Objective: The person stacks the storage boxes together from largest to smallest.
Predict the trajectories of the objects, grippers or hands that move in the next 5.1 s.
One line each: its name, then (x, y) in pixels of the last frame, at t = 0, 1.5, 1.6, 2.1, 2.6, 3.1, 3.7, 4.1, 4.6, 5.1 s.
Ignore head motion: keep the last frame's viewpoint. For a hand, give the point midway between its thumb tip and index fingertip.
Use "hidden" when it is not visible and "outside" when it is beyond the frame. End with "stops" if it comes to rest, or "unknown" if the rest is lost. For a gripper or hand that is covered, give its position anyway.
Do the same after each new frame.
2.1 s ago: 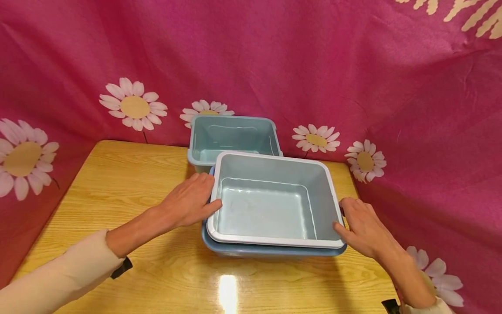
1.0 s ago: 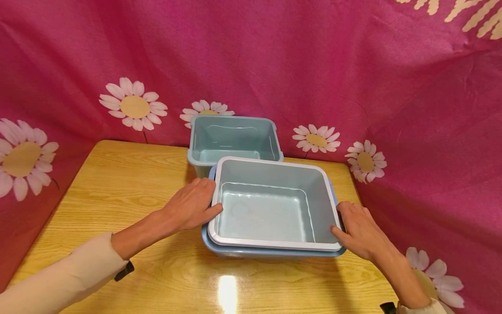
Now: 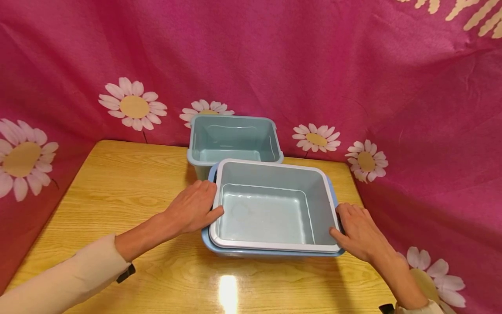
left hand: (221, 199) (222, 200) (222, 201) (222, 201) (223, 202) (222, 199) (216, 177) (209, 166) (203, 157) (197, 151)
right hand: (333, 219) (333, 220) (333, 220) (333, 220) (330, 222) (330, 207) (315, 187) (308, 173) (296, 166) (290, 160)

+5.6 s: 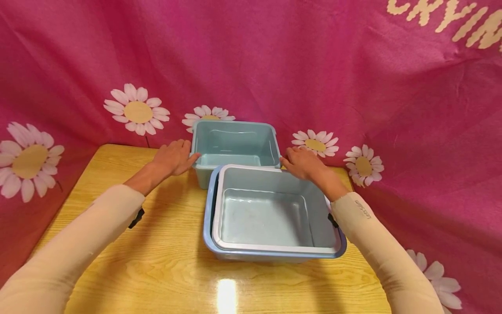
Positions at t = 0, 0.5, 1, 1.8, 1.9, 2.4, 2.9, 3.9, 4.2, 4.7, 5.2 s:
small teal storage box: (235, 148) (235, 148) (235, 148) (236, 148) (235, 148) (235, 147) (235, 148) (237, 142) (238, 140) (240, 136) (241, 133)
left hand: (198, 155) (198, 152) (198, 154) (197, 157) (197, 156) (198, 155) (200, 156) (200, 146) (200, 143) (200, 142) (200, 137)
right hand: (285, 161) (285, 159) (282, 161) (281, 161) (282, 162) (281, 160) (281, 162) (285, 156) (286, 154) (289, 149) (291, 148)

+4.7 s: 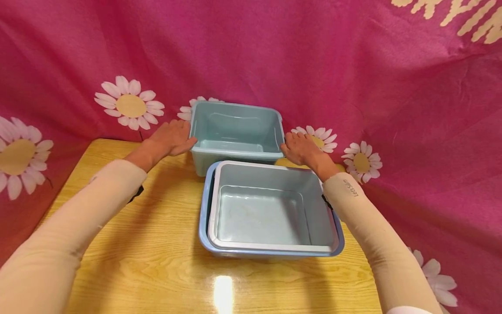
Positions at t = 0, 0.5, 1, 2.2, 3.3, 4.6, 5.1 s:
small teal storage box: (237, 133) (237, 129) (239, 123) (246, 111) (254, 104) (269, 124) (278, 132)
left hand: (196, 138) (195, 133) (196, 130) (196, 116) (198, 110) (202, 130) (208, 140)
right hand: (288, 146) (289, 145) (293, 143) (305, 134) (318, 126) (342, 149) (353, 159)

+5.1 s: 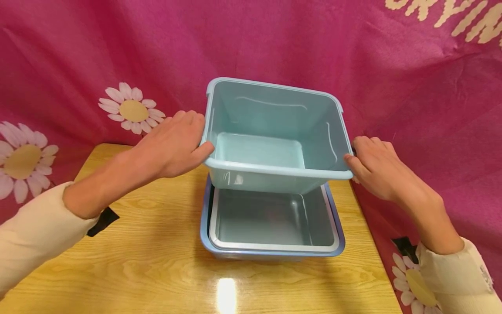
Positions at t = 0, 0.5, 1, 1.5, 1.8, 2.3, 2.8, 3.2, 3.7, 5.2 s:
small teal storage box: (277, 133) (285, 144) (286, 159) (289, 169) (291, 174) (290, 181) (287, 186) (285, 190) (282, 194) (278, 200)
left hand: (208, 141) (213, 152) (215, 164) (215, 175) (216, 182) (222, 187) (222, 191) (223, 196) (224, 199) (223, 206)
right hand: (351, 159) (360, 168) (364, 184) (365, 194) (367, 200) (365, 206) (360, 210) (356, 212) (349, 215) (340, 219)

